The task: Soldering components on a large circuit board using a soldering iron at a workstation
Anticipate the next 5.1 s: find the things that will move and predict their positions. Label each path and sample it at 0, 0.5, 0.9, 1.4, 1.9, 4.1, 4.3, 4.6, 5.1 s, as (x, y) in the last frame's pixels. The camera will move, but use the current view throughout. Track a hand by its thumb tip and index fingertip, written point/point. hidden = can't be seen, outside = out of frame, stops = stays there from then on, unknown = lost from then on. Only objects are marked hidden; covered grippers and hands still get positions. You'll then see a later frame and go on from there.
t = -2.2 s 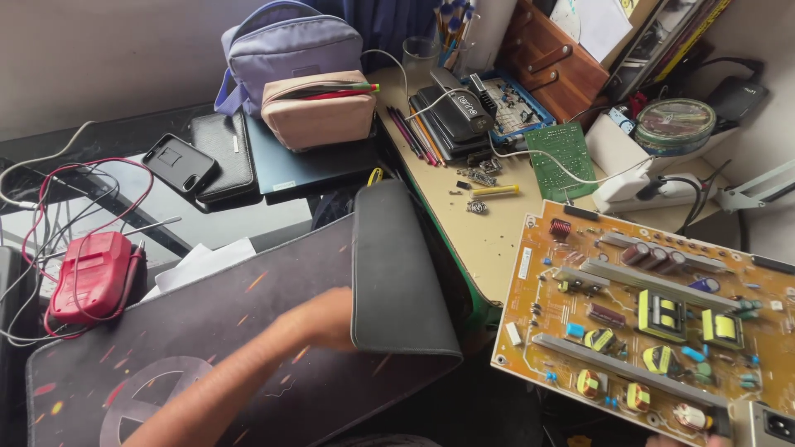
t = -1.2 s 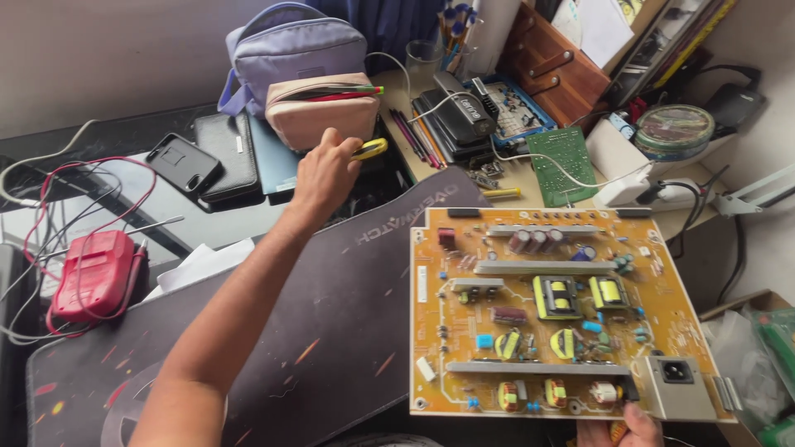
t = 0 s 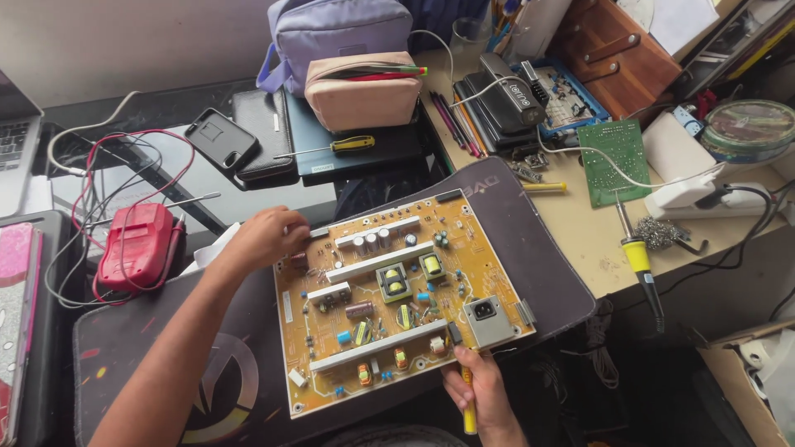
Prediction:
large circuit board: (395, 298) (399, 316) (412, 290) (382, 283) (376, 294) (376, 274) stops
dark desk mat: (317, 310) (321, 314) (327, 283) (330, 268) stops
yellow solder wire tube: (468, 400) (479, 417) (487, 392) (472, 396) (509, 400) (464, 250) (453, 246) (441, 237) (444, 255)
left hand: (304, 230)/(304, 233) (314, 230)/(309, 240) (325, 189)/(323, 192) (323, 197)/(325, 193) (317, 205)/(320, 196) (457, 269)/(435, 278) (442, 266)/(448, 264) (430, 255)/(435, 259) (430, 273)/(441, 264)
right hand: (457, 349)/(448, 361) (467, 368)/(456, 370) (475, 342)/(460, 344) (449, 338)/(442, 333) (481, 344)/(475, 350) unknown

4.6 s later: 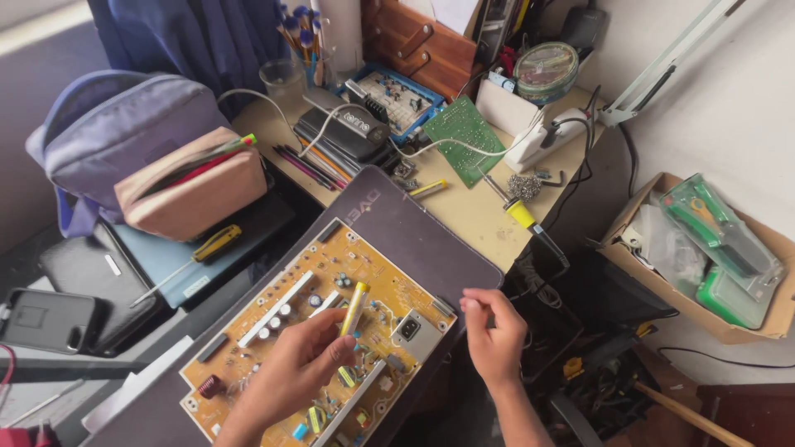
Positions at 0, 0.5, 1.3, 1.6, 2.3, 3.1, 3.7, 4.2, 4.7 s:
dark desk mat: (267, 366) (267, 366) (267, 366) (267, 366) (267, 366) (267, 366) (265, 393) stops
yellow solder wire tube: (354, 310) (366, 330) (359, 320) (358, 326) (373, 337) (382, 321) (299, 226) (293, 170) (301, 159)
left hand: (352, 338)/(360, 334) (362, 352)/(369, 330) (348, 335)/(355, 312) (347, 337)/(358, 309) (357, 346)/(371, 319) (367, 328)/(378, 309) (299, 241)/(297, 229) (302, 181)/(294, 173) (308, 171)/(298, 161)
right hand: (473, 300)/(465, 294) (457, 298)/(452, 289) (379, 306)/(379, 291) (398, 298)/(397, 293) (412, 313)/(411, 307) (409, 307)/(416, 273) (424, 262)/(430, 239) (414, 270)/(430, 241) (414, 269)/(429, 242)

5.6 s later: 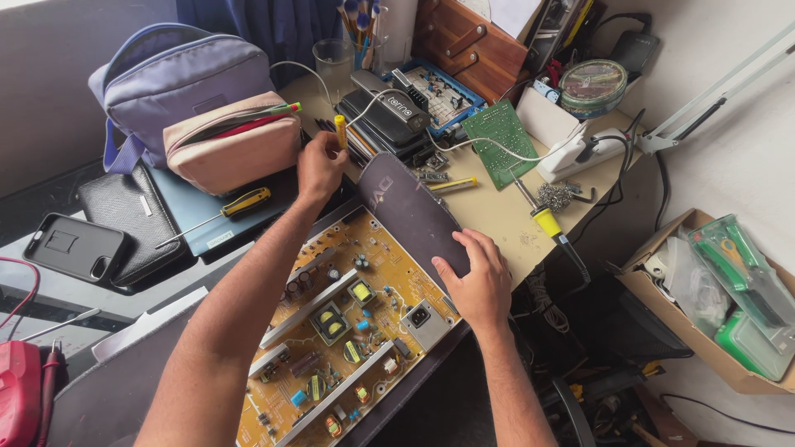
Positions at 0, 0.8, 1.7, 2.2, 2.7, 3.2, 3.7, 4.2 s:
large circuit board: (328, 333) (328, 333) (328, 333) (321, 342) (319, 341) (314, 338) (328, 306) (365, 242)
left hand: (347, 154)/(342, 143) (352, 165)/(341, 148) (314, 276)/(306, 253) (309, 266)/(294, 249) (319, 275)/(298, 244) (325, 282)/(305, 232) (335, 296)/(338, 197) (378, 225)/(424, 171)
right hand: (436, 261)/(455, 235) (436, 261)/(455, 234) (428, 338)/(432, 324) (414, 352)/(400, 338) (411, 354)/(396, 336) (456, 344)/(470, 322) (495, 344)/(487, 339) (457, 334)/(459, 332)

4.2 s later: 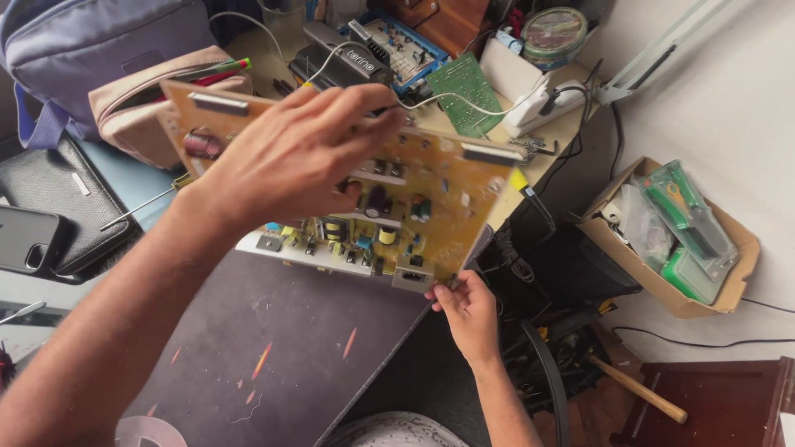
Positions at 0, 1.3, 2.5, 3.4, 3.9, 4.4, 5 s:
large circuit board: (342, 199) (359, 185) (330, 220) (250, 339) (306, 310) (298, 283) (299, 280)
left hand: (355, 178)/(401, 115) (379, 268)/(375, 267) (340, 281)/(346, 296) (208, 412)/(226, 384) (242, 382)/(258, 364) (262, 365)/(268, 341) (248, 369)/(257, 376)
right hand: (437, 286)/(439, 284) (495, 231)/(495, 200) (462, 280)/(464, 260) outside/(375, 381) (432, 284)/(421, 279) (425, 265)/(417, 261) (404, 278)/(393, 254)

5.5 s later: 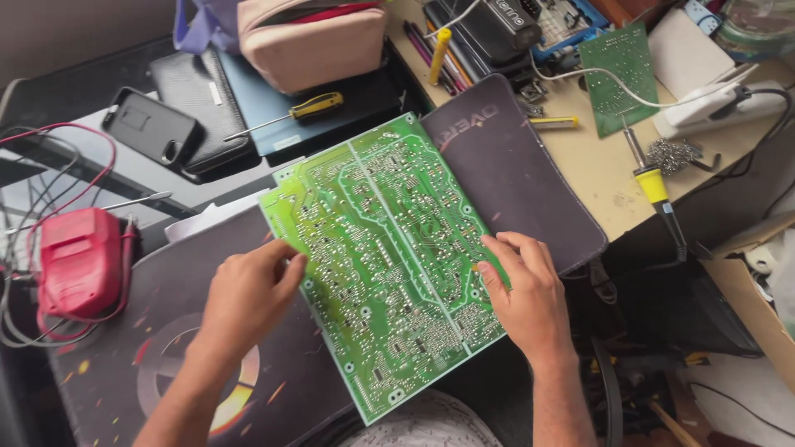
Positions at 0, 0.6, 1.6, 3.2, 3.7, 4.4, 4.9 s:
yellow solder wire tube: (439, 57) (439, 57) (494, 178) (466, 210) (469, 208) (467, 208) (492, 184)
left hand: (304, 261)/(301, 268) (413, 188)/(411, 183) (486, 189)/(507, 179) (464, 209)/(456, 235) (456, 201)/(458, 225) (448, 208)/(459, 222) (444, 206)/(453, 220)
right hand: (482, 262)/(482, 237) (535, 257)/(532, 246) (547, 227)/(544, 209) unknown

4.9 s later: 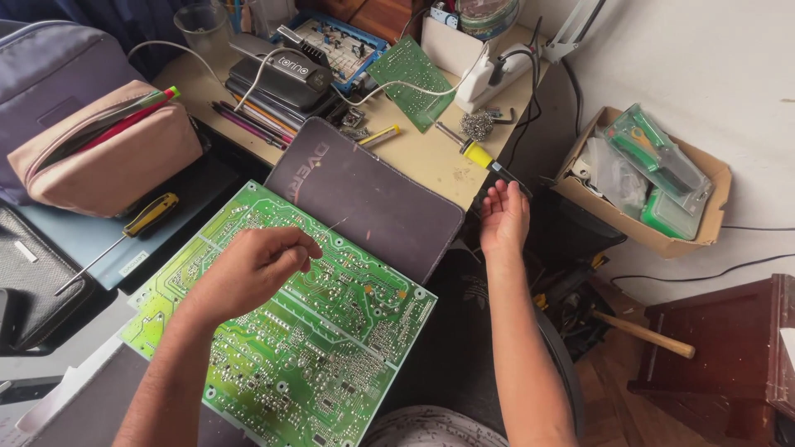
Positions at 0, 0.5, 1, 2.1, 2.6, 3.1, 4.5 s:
yellow solder wire tube: (330, 214) (349, 189) (363, 172) (387, 177) stops
yellow soldering iron: (478, 155) (525, 194) (611, 212) (712, 276) (702, 288) (690, 287) (686, 283)
metal wool tip cleaner: (478, 125) (478, 125) (478, 125) (495, 153) (620, 226) (620, 226) (590, 208)
left hand: (303, 252)/(320, 260) (353, 250)/(353, 250) (405, 184)/(397, 178) (484, 163)/(486, 149) (594, 223)/(611, 213) (599, 225)/(610, 216) (574, 206)/(585, 197)
right hand: (512, 179)/(513, 191) (565, 216)/(557, 211) (633, 247)/(619, 235) (638, 286)/(656, 304) (610, 299)/(623, 320) (603, 300)/(615, 323) (594, 298)/(596, 326)

